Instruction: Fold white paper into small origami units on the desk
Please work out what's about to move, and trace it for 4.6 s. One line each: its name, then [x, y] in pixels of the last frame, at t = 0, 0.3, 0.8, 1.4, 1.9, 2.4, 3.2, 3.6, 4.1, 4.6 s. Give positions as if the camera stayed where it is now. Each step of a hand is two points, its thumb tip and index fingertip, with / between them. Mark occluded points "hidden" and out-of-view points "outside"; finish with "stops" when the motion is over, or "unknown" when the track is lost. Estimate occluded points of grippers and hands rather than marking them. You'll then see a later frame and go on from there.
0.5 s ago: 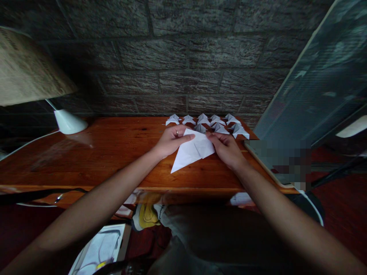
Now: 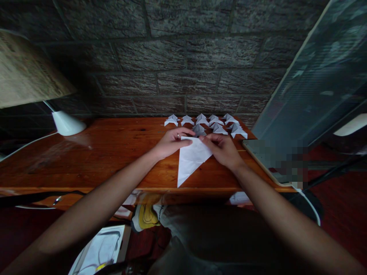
white origami paper: [192, 155] [201, 159] [200, 156] [200, 149] [204, 155] [202, 153] [204, 152] [204, 154] stops
left hand: [195, 143]/[195, 136] [198, 145]/[197, 145] [199, 142]/[195, 146] [193, 132]/[190, 140] [200, 148]/[202, 137] [198, 146]/[196, 142] [198, 144]/[198, 132] [199, 147]/[196, 138] [196, 138]/[197, 135] [196, 138]/[197, 137]
right hand: [199, 137]/[200, 145] [200, 137]/[199, 143] [203, 134]/[203, 132] [205, 136]/[205, 134] [203, 136]/[207, 134] [198, 142]/[200, 136] [204, 135]/[204, 135] [201, 140]/[200, 136] [202, 139]/[200, 133] [202, 140]/[196, 137]

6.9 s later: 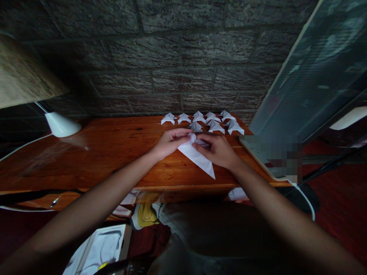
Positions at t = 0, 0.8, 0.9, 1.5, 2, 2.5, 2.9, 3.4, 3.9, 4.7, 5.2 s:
white origami paper: [196, 155] [195, 157] [196, 157] [195, 155] [195, 157] [194, 158] [191, 153] [195, 153] [197, 151] [195, 147] [190, 151]
left hand: [192, 139]/[194, 131] [195, 141]/[196, 135] [194, 139]/[195, 133] [192, 137]/[190, 136] [193, 136]/[190, 139] [195, 142]/[193, 137] [193, 136]/[194, 135] [192, 140]/[192, 130] [194, 142]/[190, 139] [192, 134]/[189, 132] [186, 127]/[188, 128]
right hand: [194, 145]/[189, 141] [193, 144]/[189, 141] [192, 144]/[189, 140] [197, 142]/[191, 138] [197, 142]/[197, 141] [195, 144]/[193, 142] [197, 144]/[190, 142] [194, 140]/[192, 143] [195, 142]/[193, 139] [197, 135]/[196, 133] [193, 140]/[192, 139]

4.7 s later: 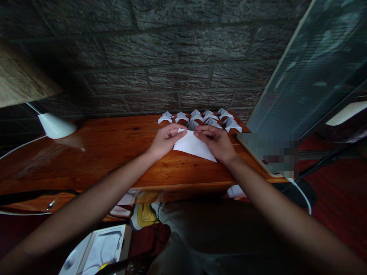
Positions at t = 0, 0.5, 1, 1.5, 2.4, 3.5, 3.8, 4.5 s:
white origami paper: [193, 145] [188, 149] [192, 146] [192, 146] [197, 134] [198, 129] [202, 131] [197, 122]
left hand: [189, 133]/[186, 130] [183, 125]/[186, 127] [193, 140]/[190, 136] [190, 132]/[189, 139] [192, 122]/[193, 128] [196, 137]/[193, 126] [198, 131]/[195, 135] [196, 129]/[193, 123]
right hand: [194, 134]/[193, 131] [191, 138]/[189, 138] [194, 133]/[192, 137] [196, 131]/[201, 144] [202, 120]/[199, 125] [203, 133]/[204, 131] [204, 131]/[205, 131] [198, 135]/[207, 128]

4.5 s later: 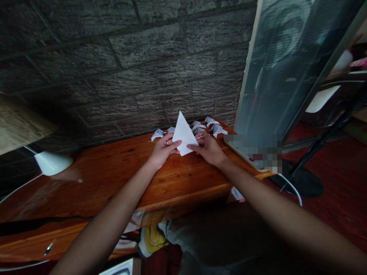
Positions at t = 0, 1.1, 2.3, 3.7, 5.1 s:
white origami paper: [183, 135] [180, 143] [179, 146] [184, 153] [191, 155]
left hand: [183, 141]/[181, 136] [183, 144]/[182, 143] [182, 142]/[180, 141] [189, 147]/[185, 143] [187, 142]/[186, 142]
right hand: [186, 146]/[194, 138] [186, 143]/[187, 145] [184, 145]/[182, 145] [190, 145]/[182, 140] [189, 140]/[187, 140]

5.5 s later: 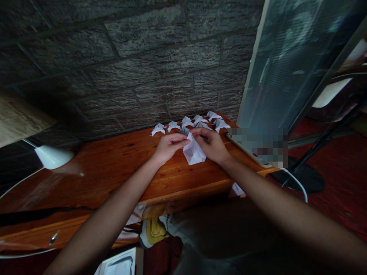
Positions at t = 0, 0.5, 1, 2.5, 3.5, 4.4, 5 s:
white origami paper: [193, 150] [189, 146] [190, 147] [189, 143] [185, 143] [187, 147] [187, 148]
left hand: [192, 142]/[188, 138] [190, 138]/[185, 135] [188, 134]/[185, 138] [185, 138]/[187, 135] [182, 135]/[178, 134] [185, 138]/[183, 134] [187, 138]/[185, 135]
right hand: [192, 135]/[189, 133] [189, 136]/[190, 134] [188, 135]/[190, 134] [194, 132]/[194, 127] [190, 134]/[191, 133] [188, 138]/[189, 139] [190, 139]/[189, 139]

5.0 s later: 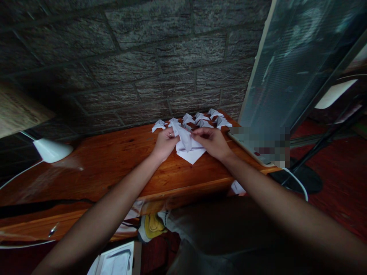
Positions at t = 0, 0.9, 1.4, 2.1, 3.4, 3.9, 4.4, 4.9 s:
white origami paper: [188, 145] [187, 141] [184, 141] [184, 140] [183, 138] [184, 137] [185, 138] [186, 139]
right hand: [191, 136]/[190, 136] [194, 126]/[191, 130] [190, 134]/[189, 129] [190, 134]/[191, 136] [191, 132]/[192, 129] [194, 127]/[193, 129] [193, 131]/[193, 131] [193, 133]/[194, 132]

